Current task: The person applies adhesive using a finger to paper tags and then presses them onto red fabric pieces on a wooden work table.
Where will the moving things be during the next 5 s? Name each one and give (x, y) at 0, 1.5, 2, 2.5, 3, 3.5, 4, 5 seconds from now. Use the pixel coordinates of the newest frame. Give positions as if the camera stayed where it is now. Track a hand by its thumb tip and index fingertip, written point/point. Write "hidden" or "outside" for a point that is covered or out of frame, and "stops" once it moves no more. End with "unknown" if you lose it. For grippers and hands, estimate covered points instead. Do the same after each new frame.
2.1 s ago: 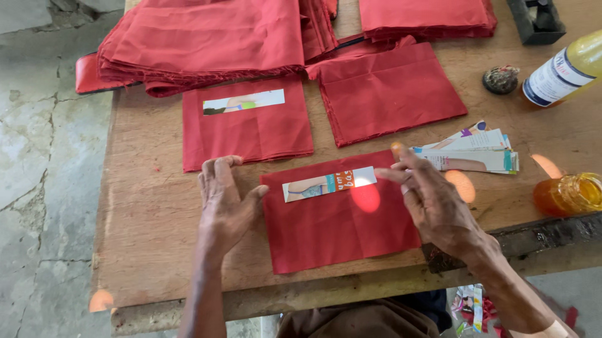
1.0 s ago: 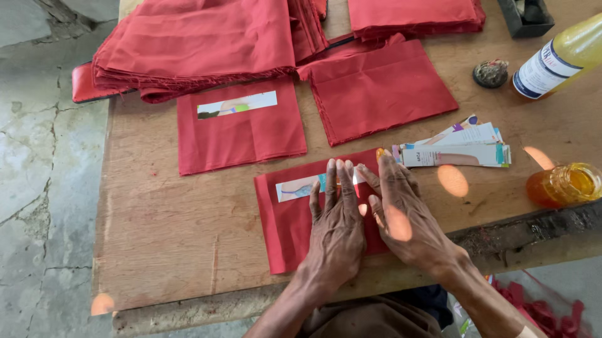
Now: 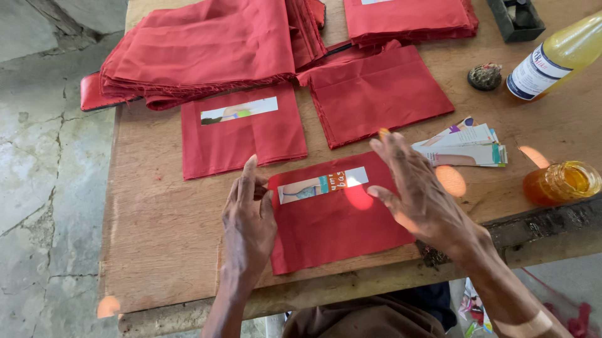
red fabric piece: (339, 214) (359, 172) (428, 159) (243, 110) (248, 133) (240, 131) stops
colorful printed paper tag: (323, 185) (337, 157) (369, 144) (241, 89) (243, 115) (235, 111) stops
left hand: (271, 193)/(250, 154) (302, 220)/(227, 113) (311, 170)/(282, 107) (185, 116)/(138, 74) (197, 130)/(154, 92) (173, 119)/(148, 84) (431, 167)/(427, 137) (422, 135)/(429, 134)
right hand: (370, 191)/(381, 131) (371, 155)/(362, 73) (426, 125)/(469, 25) (306, 82)/(320, 13) (300, 108)/(292, 79) (351, 176)/(343, 131) (427, 258)/(423, 226) (566, 239)/(581, 189)

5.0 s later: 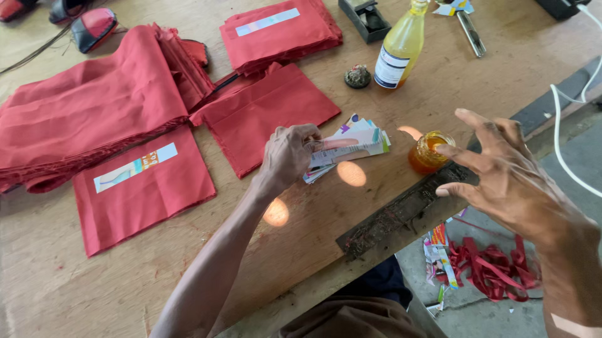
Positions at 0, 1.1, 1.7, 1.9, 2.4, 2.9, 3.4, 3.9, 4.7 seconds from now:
white paper tag with teal end: (344, 146) (363, 142) (375, 135) (399, 183) (402, 214) (396, 219) (392, 218) stops
left hand: (313, 144)/(319, 141) (325, 151)/(335, 151) (350, 152)/(344, 135) (383, 180)/(377, 168) (382, 220)/(369, 195) (377, 227)/(365, 206) (352, 223)/(346, 211) (329, 216)/(322, 208) (327, 220)/(321, 209)
right hand: (443, 200)/(440, 156) (459, 186)/(453, 144) (458, 180)/(459, 146) (494, 177)/(518, 143) (442, 252)/(448, 183) (428, 252)/(435, 188) (404, 279)/(397, 213) (388, 305)/(372, 257) (417, 241)/(416, 177)

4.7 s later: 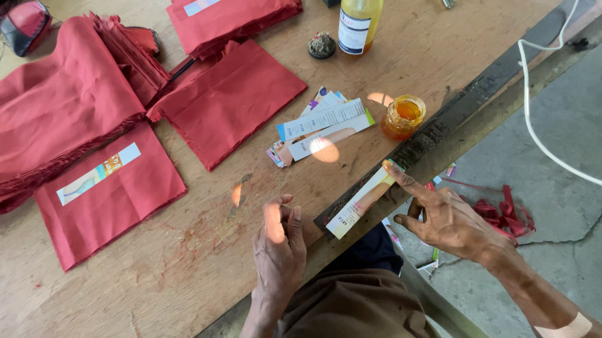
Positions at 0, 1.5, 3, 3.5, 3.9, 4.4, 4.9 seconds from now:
white paper tag with teal end: (364, 199) (364, 199) (374, 193) (378, 188) (424, 160) (355, 227) (350, 228)
left hand: (296, 209)/(289, 199) (295, 226)/(291, 217) (338, 234)/(336, 227) (337, 241)/(321, 210) (278, 197)/(279, 177) (239, 129)/(243, 104) (226, 95)/(218, 85)
right hand: (391, 218)/(383, 153) (381, 256)/(335, 219) (350, 238)/(349, 211) (373, 201)/(375, 191) (428, 179)/(444, 154) (364, 250)/(366, 239) (362, 242)/(363, 233)

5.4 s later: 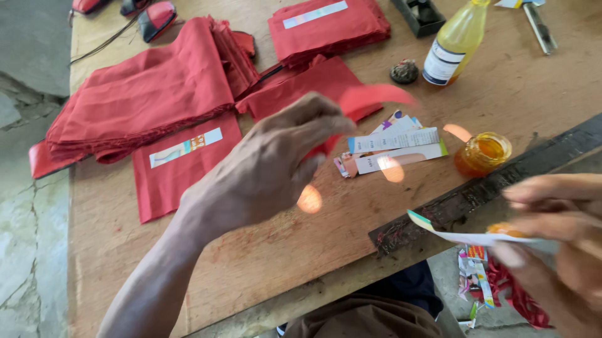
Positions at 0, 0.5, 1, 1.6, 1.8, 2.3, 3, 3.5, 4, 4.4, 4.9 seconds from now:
white paper tag with teal end: (466, 236) (437, 229) (399, 217) (350, 226) (347, 219) (267, 177) (271, 191) stops
red fabric piece: (353, 111) (297, 220) (289, 220) (285, 216) stops
left hand: (314, 160)/(339, 132) (252, 213)/(276, 189) (245, 211)/(262, 191) (317, 276)/(320, 226) (315, 243)/(314, 243) (224, 202)/(220, 202) (241, 210)/(234, 214) (243, 211)/(236, 213) (244, 210)/(237, 215) (243, 213)/(217, 186) (240, 218)/(198, 180)
right hand: (494, 247)/(505, 235) (474, 235)/(485, 219) (419, 211)/(420, 195) (384, 215)/(380, 201) (394, 204)/(391, 193) (318, 161)/(320, 158) (304, 176)/(310, 174) (305, 177)/(312, 176) (303, 178)/(311, 176) (330, 147)/(320, 129) (323, 183)/(307, 157)

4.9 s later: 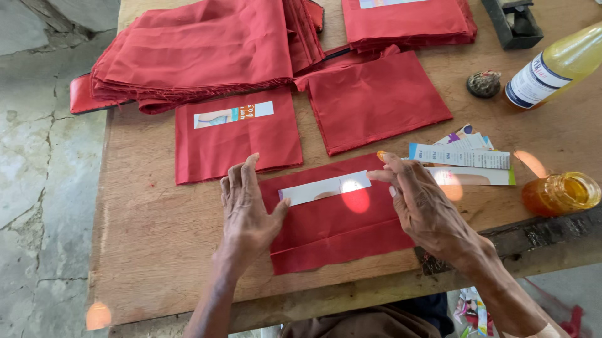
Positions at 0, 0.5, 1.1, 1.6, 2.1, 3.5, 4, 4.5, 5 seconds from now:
white paper tag with teal end: (325, 188) (326, 187) (328, 187) (332, 186) (332, 186) (332, 186) (332, 186) (321, 205) (318, 184)
red fabric piece: (337, 214) (337, 214) (337, 214) (337, 214) (337, 214) (337, 214) (345, 214) (342, 234) (300, 210)
left hand: (287, 203)/(254, 154) (271, 196)/(228, 154) (271, 198)/(228, 157) (246, 189)/(225, 155) (264, 189)/(221, 154) (310, 228)/(293, 189) (284, 203)/(264, 161) (309, 230)/(218, 160) (253, 202)/(184, 143)
right hand: (392, 188)/(385, 157) (383, 198)/(379, 161) (386, 199)/(384, 161) (431, 173)/(440, 137) (396, 181)/(408, 142) (319, 216)/(320, 171) (371, 196)/(381, 141) (327, 214)/(302, 135) (365, 184)/(372, 94)

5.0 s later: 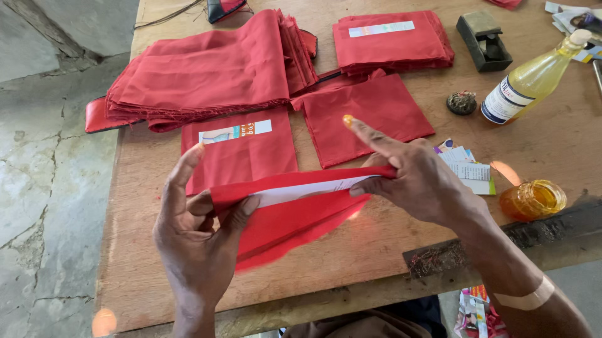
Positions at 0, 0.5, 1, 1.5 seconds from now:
white paper tag with teal end: (312, 191) (327, 192) (340, 194) (245, 125)
red fabric piece: (296, 211) (349, 215) (348, 202) (243, 145)
left hand: (255, 203)/(197, 152) (335, 209)/(303, 131) (282, 201)/(262, 160) (203, 126)/(189, 109)
right hand: (353, 187)/(355, 111) (379, 217)/(373, 137) (405, 198)/(410, 134) (346, 152)/(356, 98)

